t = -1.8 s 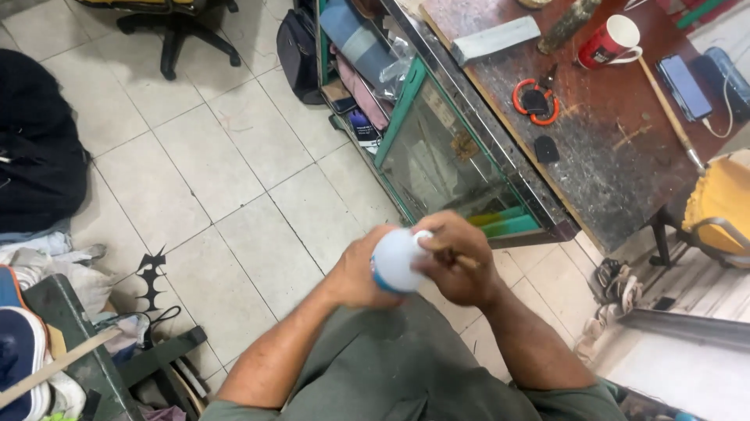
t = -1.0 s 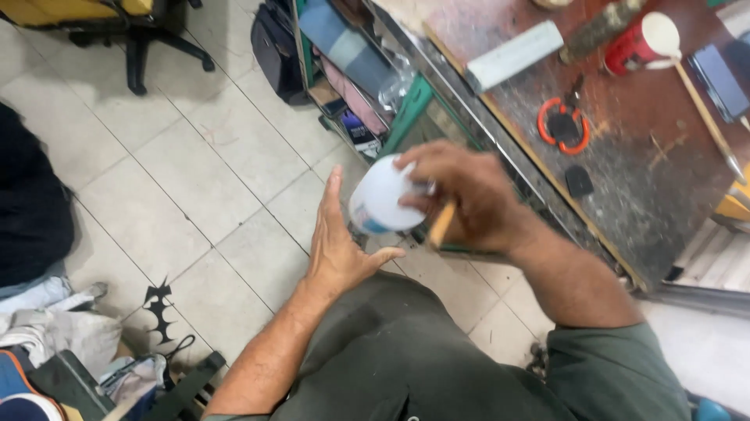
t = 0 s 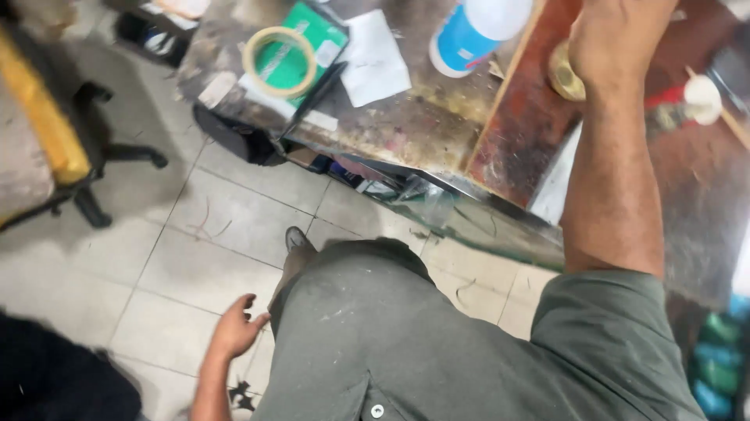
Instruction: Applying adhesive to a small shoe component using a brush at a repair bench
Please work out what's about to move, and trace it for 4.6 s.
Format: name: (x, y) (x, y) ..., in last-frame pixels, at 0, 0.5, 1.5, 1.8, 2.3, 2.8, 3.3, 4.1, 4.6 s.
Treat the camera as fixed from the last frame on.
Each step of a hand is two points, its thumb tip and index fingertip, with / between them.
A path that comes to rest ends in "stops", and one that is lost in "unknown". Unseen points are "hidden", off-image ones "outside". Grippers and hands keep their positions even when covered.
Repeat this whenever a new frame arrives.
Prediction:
wooden-handled glue brush: hidden hidden hidden hidden (633, 319) hidden hidden hidden outside
left hand: (269, 315)/(255, 297) (324, 265)/(341, 236) (463, 240)/(468, 203) (463, 224)/(470, 190) (432, 207)/(446, 176) (512, 245)/(536, 233) (427, 226)/(436, 154) (511, 349)/(515, 328) (427, 306)/(419, 290)

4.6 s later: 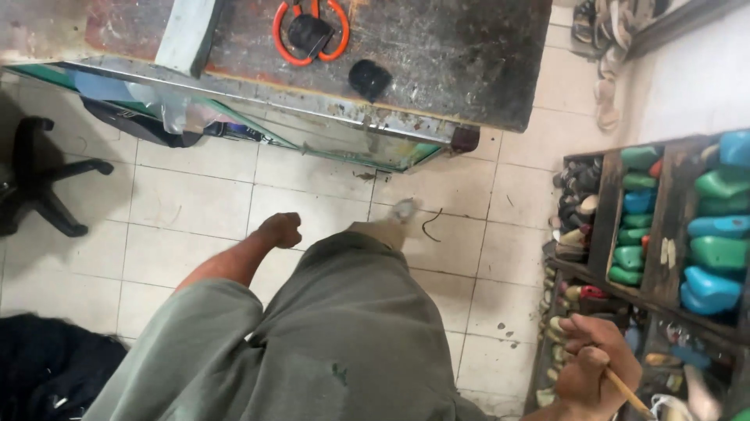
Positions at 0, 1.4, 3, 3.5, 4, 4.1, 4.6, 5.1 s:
wooden-handled glue brush: (615, 380) outside outside outside outside outside outside (729, 63)
small glue jar: hidden hidden hidden hidden hidden outside outside (687, 98)
round metal jar lid: hidden hidden hidden hidden hidden hidden outside (691, 82)
left hand: (298, 238)/(298, 225) (517, 140)/(501, 143) outside outside outside outside outside (709, 75)/(652, 83)
right hand: (595, 347)/(584, 319) outside outside outside outside outside outside (714, 65)/(684, 95)

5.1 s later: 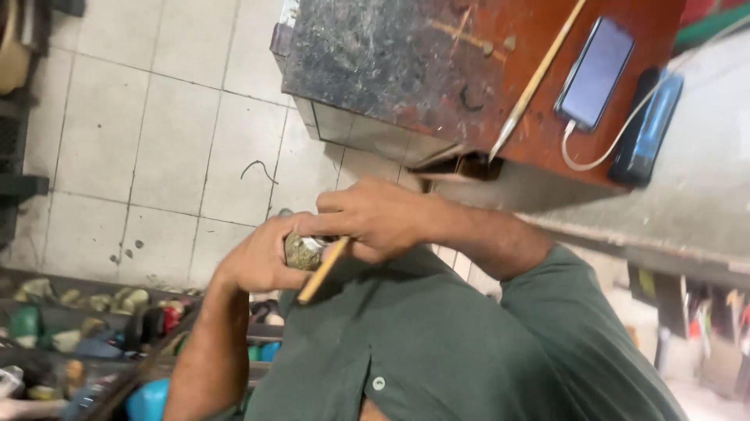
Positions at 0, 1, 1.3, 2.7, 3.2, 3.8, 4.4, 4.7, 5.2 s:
wooden-handled glue brush: (326, 267) outside outside hidden (585, 140) (587, 71) (603, 68) (626, 48) (627, 47)
small glue jar: (302, 251) outside outside outside stops
round metal jar lid: (314, 242) (439, 22) stops
left hand: (328, 276)/(330, 235) (376, 23)/outside (380, 31)/outside (373, 35)/(391, 2) (404, 124)/(421, 112) (377, 102)/(387, 83) (484, 102)/(481, 83) stops
right hand: (325, 252)/(298, 230) outside outside (665, 314)/(673, 303) (556, 90)/(558, 92) (542, 41)/(546, 37) (546, 46)/(550, 46) (560, 33)/(570, 29) (562, 30)/(571, 26)

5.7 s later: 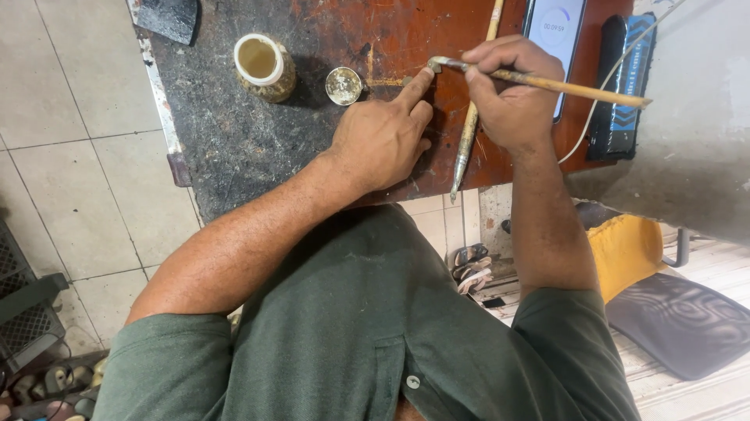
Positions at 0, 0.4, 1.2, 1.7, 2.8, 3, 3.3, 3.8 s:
wooden-handled glue brush: (541, 82) (550, 82) (562, 56) (475, 63) (448, 82) (463, 74) (474, 65) (467, 80)
right hand: (470, 67)/(474, 71) (477, 69)/(480, 76) (493, 37)/(506, 40) (487, 81)/(476, 90) (471, 94)/(433, 66) (482, 89)/(461, 84) (484, 83)/(467, 86) (484, 99)/(470, 96)

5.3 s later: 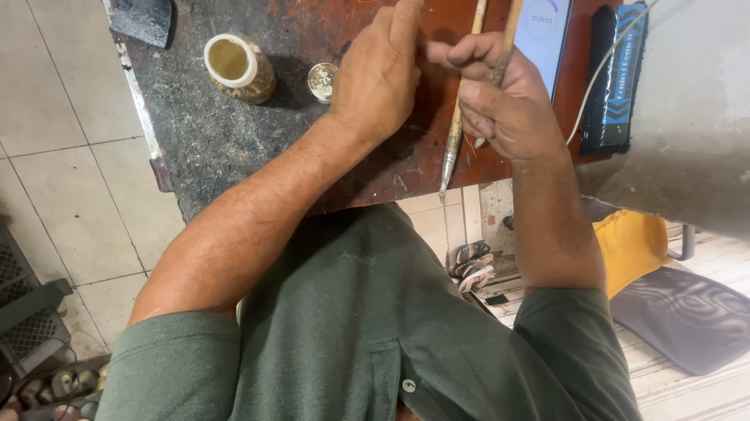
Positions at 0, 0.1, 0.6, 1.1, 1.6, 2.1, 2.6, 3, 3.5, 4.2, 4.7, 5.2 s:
wooden-handled glue brush: (502, 64) (534, 58) (577, 93) (527, 124) (497, 123) (512, 92) (514, 102) (513, 102) (495, 127) (496, 115) (495, 112) (521, 106)
small tan heel tip piece: (391, 82) (391, 82) (391, 82) (396, 103) stops
left hand: (400, 61)/outside (397, 76)/outside (369, 104)/(390, 48) (386, 125)/(389, 75) (375, 147)/(382, 138) (383, 146)/(384, 138) (383, 145)/(384, 140) (382, 146)/(384, 137) (380, 144)/(382, 131) (378, 147)/(381, 136) stops
right hand: (464, 87)/(459, 62) (502, 71)/(484, 61) (553, 86)/(515, 92) (444, 115)/(451, 117) (429, 112)/(434, 117) (432, 94)/(443, 91) (439, 100)/(445, 98) (435, 98)/(442, 99) (427, 114)/(433, 117) (429, 108)/(435, 111) (426, 108)/(432, 112) (442, 106)/(449, 107)

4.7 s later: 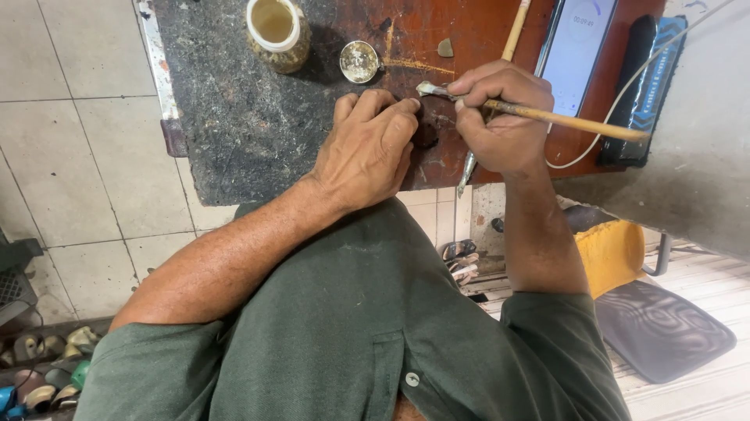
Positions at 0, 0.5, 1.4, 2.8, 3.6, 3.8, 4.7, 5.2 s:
wooden-handled glue brush: (531, 112) (558, 109) (553, 97) (571, 102) (541, 88) (523, 86) (631, 55) (484, 54)
small tan heel tip piece: (424, 88) (427, 88) (428, 87) (430, 86) (422, 90) (420, 85) (467, 61) (467, 61)
left hand: (407, 130)/(413, 123) (407, 129)/(412, 128) (407, 130)/(413, 127) (403, 130)/(412, 126) (399, 128)/(407, 132) (396, 132)/(405, 129) (338, 176)/(333, 158) (280, 161)/(254, 140)
right hand: (460, 100)/(466, 105) (476, 100)/(484, 102) (477, 79)/(485, 82) (483, 94)/(491, 95) (484, 86)/(495, 81) (481, 81)/(490, 79) (568, 36)/(589, 40) (477, 67)/(482, 56)

